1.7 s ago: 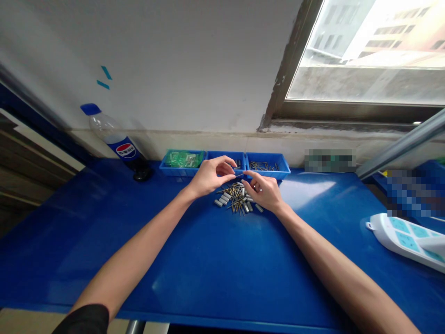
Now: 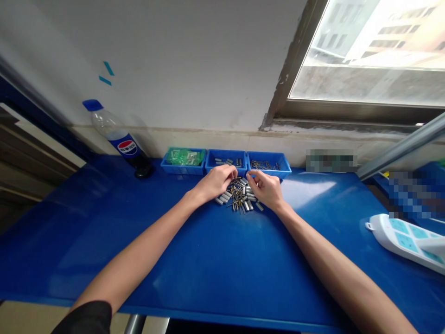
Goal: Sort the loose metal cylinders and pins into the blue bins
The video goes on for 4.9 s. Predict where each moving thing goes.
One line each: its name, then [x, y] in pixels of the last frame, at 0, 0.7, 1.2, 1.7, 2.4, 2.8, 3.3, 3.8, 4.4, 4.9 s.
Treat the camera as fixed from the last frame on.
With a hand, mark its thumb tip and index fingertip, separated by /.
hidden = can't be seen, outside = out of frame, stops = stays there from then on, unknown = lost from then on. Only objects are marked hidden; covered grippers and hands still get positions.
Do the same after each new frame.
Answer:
thin metal pin: [241, 178] [250, 170] [261, 168] hidden hidden hidden hidden hidden hidden hidden
thin metal pin: hidden hidden hidden [243, 178] [255, 164] hidden hidden hidden hidden hidden
left hand: [230, 178]/[236, 180] [230, 181]/[232, 177] [232, 180]/[241, 178] [243, 180]/[242, 174] [231, 178]/[231, 177] [226, 185]/[226, 185] [218, 190]/[225, 189] [221, 185]/[231, 184] [235, 179]/[235, 181] [244, 178]/[237, 177]
right hand: [249, 177]/[247, 176] [252, 173]/[251, 174] [257, 170]/[258, 174] [244, 182]/[243, 180] [258, 169]/[256, 173] [274, 160]/[271, 176] [284, 164]/[277, 174] [284, 168]/[274, 176] [272, 172]/[271, 189] [258, 176]/[254, 172]

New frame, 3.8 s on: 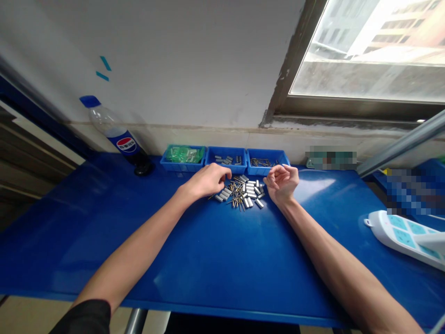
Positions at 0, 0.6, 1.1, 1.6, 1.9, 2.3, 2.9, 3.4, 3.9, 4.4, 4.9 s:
thin metal pin: [211, 197] [211, 197] [211, 197] [211, 197] [211, 196] [218, 191] [230, 183] [240, 176] [237, 176] [262, 165] hidden
left hand: [220, 182]/[231, 181] [235, 176]/[235, 178] [243, 176]/[236, 174] [242, 177]/[239, 176] [218, 195]/[220, 189] [208, 194]/[220, 190] [232, 175]/[237, 173] [239, 178]/[235, 178] [234, 179]/[233, 179] [220, 183]/[225, 185] [222, 182]/[224, 184]
right hand: [284, 165]/[273, 174] [271, 169]/[271, 186] [258, 173]/[253, 169] [261, 169]/[250, 172] [271, 164]/[261, 159] [264, 167]/[260, 176] [261, 168]/[257, 177] [251, 175]/[249, 179] [243, 179]/[242, 182] [260, 167]/[259, 163] [260, 167]/[258, 165]

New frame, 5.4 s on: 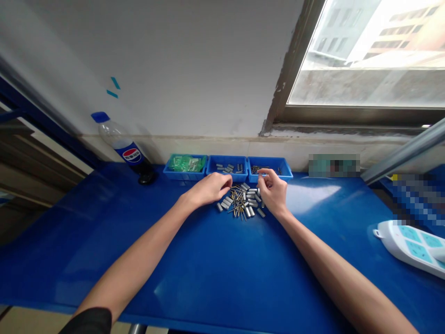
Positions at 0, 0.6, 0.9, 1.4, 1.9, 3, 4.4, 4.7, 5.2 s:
thin metal pin: hidden [237, 181] [236, 183] [239, 185] [265, 172] hidden hidden hidden hidden
left hand: [228, 188]/[229, 189] [231, 181]/[232, 183] [231, 183]/[232, 183] [235, 185]/[237, 185] [230, 192]/[237, 193] [229, 189]/[234, 191] [233, 187]/[238, 186] [233, 192]/[237, 195] [233, 188]/[235, 189]
right hand: [260, 176]/[257, 175] [243, 190]/[241, 186] [241, 190]/[240, 186] [241, 189]/[239, 188] [262, 172]/[264, 167] [260, 175]/[258, 173] [252, 178]/[254, 186] [264, 172]/[267, 167] [264, 173]/[262, 171]

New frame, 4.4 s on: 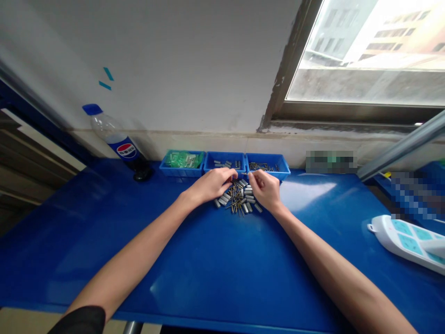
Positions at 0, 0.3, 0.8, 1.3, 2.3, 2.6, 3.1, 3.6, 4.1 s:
thin metal pin: hidden hidden hidden [238, 180] [237, 178] [238, 178] [264, 169] hidden hidden
left hand: [231, 184]/[236, 182] [231, 189]/[235, 191] [231, 185]/[233, 186] [234, 181]/[236, 180] [231, 180]/[235, 179] [234, 178]/[236, 178] [229, 186]/[237, 187] [229, 179]/[237, 176] [240, 177]/[238, 172]
right hand: [251, 175]/[252, 183] [262, 168]/[265, 163] [262, 170]/[260, 167] [243, 183]/[240, 179] [250, 176]/[248, 175] [240, 182]/[240, 183] [261, 166]/[266, 176] [259, 170]/[260, 178] [243, 182]/[243, 183]

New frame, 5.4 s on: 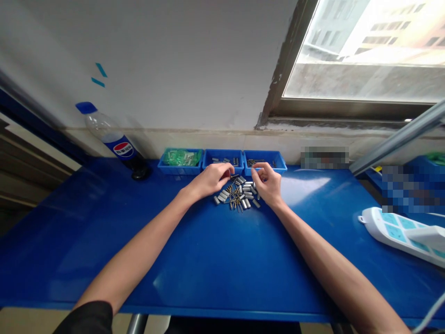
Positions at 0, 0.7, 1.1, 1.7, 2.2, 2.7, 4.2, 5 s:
thin metal pin: hidden hidden hidden hidden hidden hidden [249, 168] [260, 163]
left hand: [229, 179]/[233, 176] [233, 180]/[237, 175] [233, 184]/[238, 183] [230, 180]/[238, 179] [231, 180]/[240, 179] [231, 179]/[241, 179] [238, 178]/[248, 161] [229, 181]/[236, 181]
right hand: [253, 171]/[253, 170] [248, 174]/[250, 181] [264, 164]/[264, 177] [259, 167]/[256, 178] [258, 168]/[256, 178] [259, 166]/[256, 178] [250, 171]/[253, 183] [259, 164]/[256, 164]

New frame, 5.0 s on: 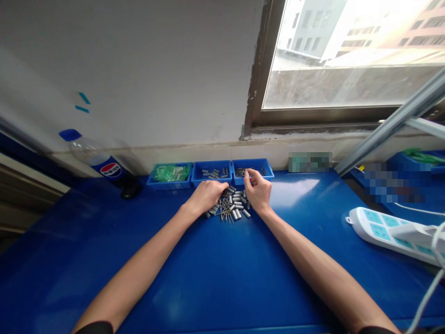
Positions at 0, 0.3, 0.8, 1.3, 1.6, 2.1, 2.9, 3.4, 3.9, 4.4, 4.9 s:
left hand: [220, 192]/[227, 191] [218, 190]/[224, 192] [218, 190]/[226, 191] [227, 189]/[235, 179] [225, 195]/[231, 190] [222, 192]/[232, 189] [221, 191]/[229, 191] [219, 193]/[230, 190] [225, 187]/[229, 181] [228, 192]/[232, 189] [230, 192]/[232, 190]
right hand: [247, 174]/[245, 173] [246, 176]/[242, 174] [245, 177]/[242, 177] [233, 185]/[238, 194] [249, 172]/[252, 183] [249, 172]/[250, 185] [251, 171]/[253, 181] [253, 173]/[252, 182] [230, 185]/[230, 183] [255, 191]/[253, 191] [259, 191]/[255, 193]

